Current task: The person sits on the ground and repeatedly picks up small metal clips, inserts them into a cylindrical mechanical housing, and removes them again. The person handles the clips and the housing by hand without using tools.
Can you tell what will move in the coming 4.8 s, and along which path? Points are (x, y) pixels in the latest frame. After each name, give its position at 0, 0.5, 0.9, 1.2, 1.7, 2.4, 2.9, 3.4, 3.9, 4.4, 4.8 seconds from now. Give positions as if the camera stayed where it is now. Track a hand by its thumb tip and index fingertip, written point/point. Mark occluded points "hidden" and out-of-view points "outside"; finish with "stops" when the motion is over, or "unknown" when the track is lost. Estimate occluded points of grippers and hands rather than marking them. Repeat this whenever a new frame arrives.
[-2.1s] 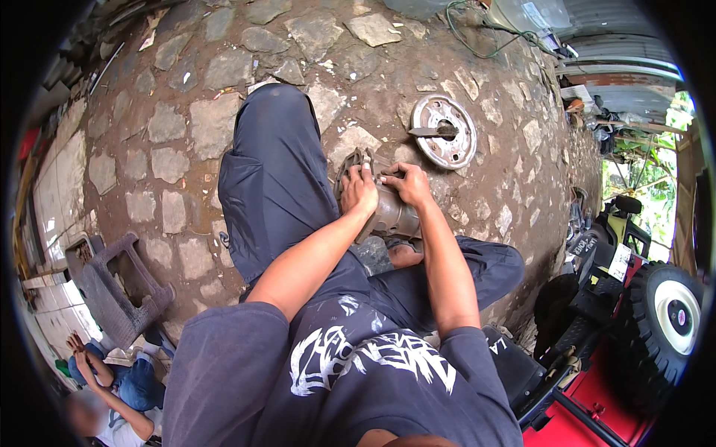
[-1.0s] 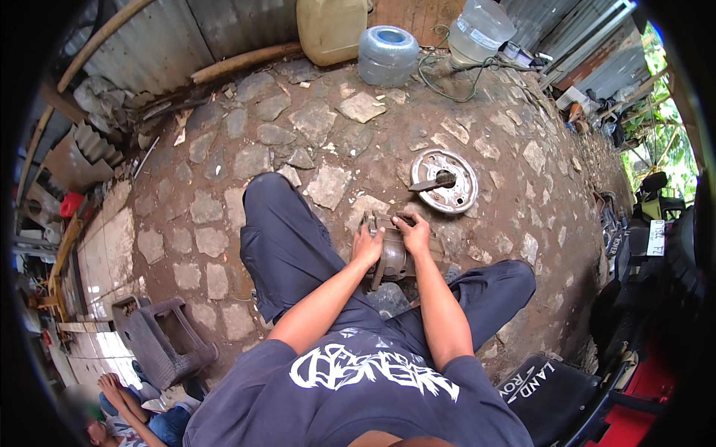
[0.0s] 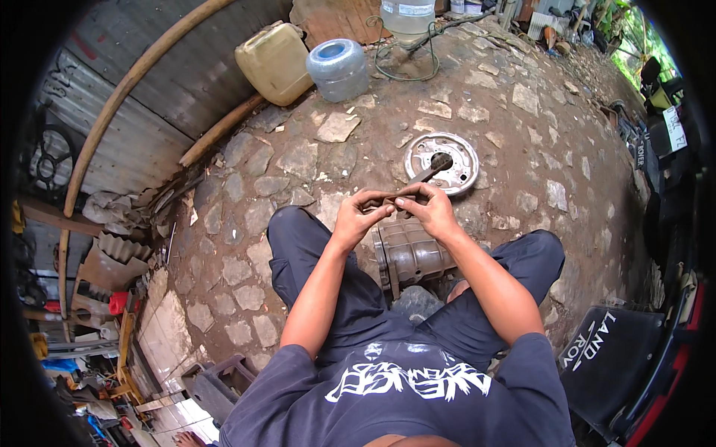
small dark metal clip: (390, 200) (392, 196) (388, 198) (394, 196) (394, 204) (397, 217) (415, 229) (404, 237) (398, 241) (399, 237) (406, 232)
left hand: (391, 207)/(392, 197) (382, 199)/(385, 190) (377, 198)/(385, 191) (381, 202)/(388, 194) (383, 203)/(384, 199) (393, 218)/(394, 214) (379, 243)/(376, 251) (383, 241)/(376, 251) (382, 243)/(377, 251) (383, 240)/(379, 248) (383, 235)/(384, 245)
right hand: (399, 202)/(400, 194) (402, 196)/(403, 189) (395, 199)/(395, 191) (397, 195)/(398, 187) (396, 210)/(392, 192) (402, 225)/(399, 215) (412, 235)/(410, 227) (405, 243)/(402, 236) (401, 246)/(397, 240) (401, 244)/(398, 237) (408, 242)/(404, 234)

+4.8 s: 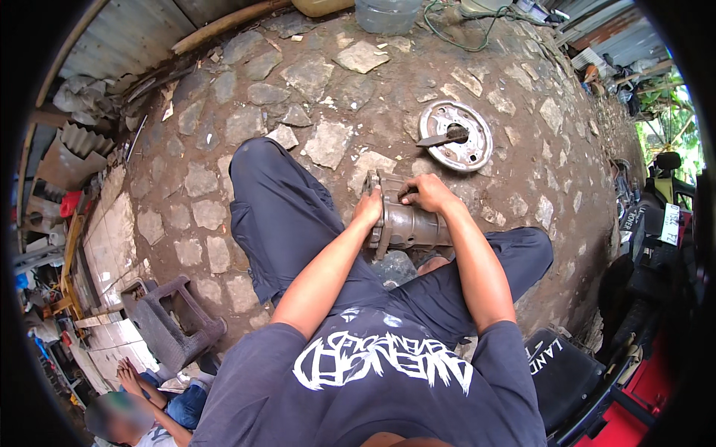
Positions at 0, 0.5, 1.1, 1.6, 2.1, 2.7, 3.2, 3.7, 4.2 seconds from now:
small dark metal clip: (406, 192) (400, 189) (399, 192) (395, 178) (389, 182) (391, 186) (393, 183) (403, 181) (423, 180)
left hand: (377, 185)/(371, 195) (375, 181)/(372, 194) (376, 184)/(373, 194) (378, 185)/(371, 194) (377, 186)/(374, 193) (377, 185)/(377, 191) (383, 186)/(378, 190) (378, 180)/(377, 184) (390, 179)/(394, 187)
right hand: (405, 203)/(403, 193) (394, 200)/(394, 188) (396, 202)/(398, 190) (395, 186)/(396, 174) (392, 188)/(391, 181) (393, 190)/(395, 181) (394, 188)/(395, 179) (406, 187)/(408, 177) (423, 194)/(432, 180)

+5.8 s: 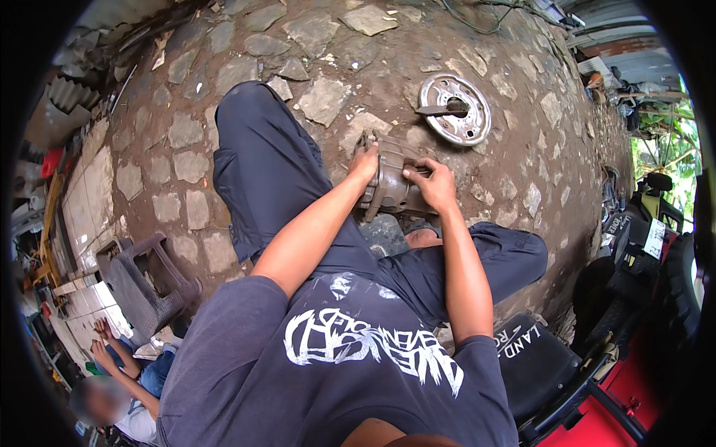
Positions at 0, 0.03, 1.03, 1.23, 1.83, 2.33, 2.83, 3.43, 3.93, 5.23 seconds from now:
small dark metal clip: (413, 169) (408, 170) (389, 166) (391, 160) (390, 171) (390, 167) (391, 173) (394, 176) (387, 177) (393, 156)
right hand: (407, 171)/(413, 163) (402, 173)/(409, 165) (390, 173)/(391, 164) (389, 168)/(392, 159) (387, 177)/(393, 169) (388, 175)/(394, 166) (386, 180)/(389, 171) (387, 185)/(392, 174) (382, 184)/(387, 172) (385, 164)/(393, 156)

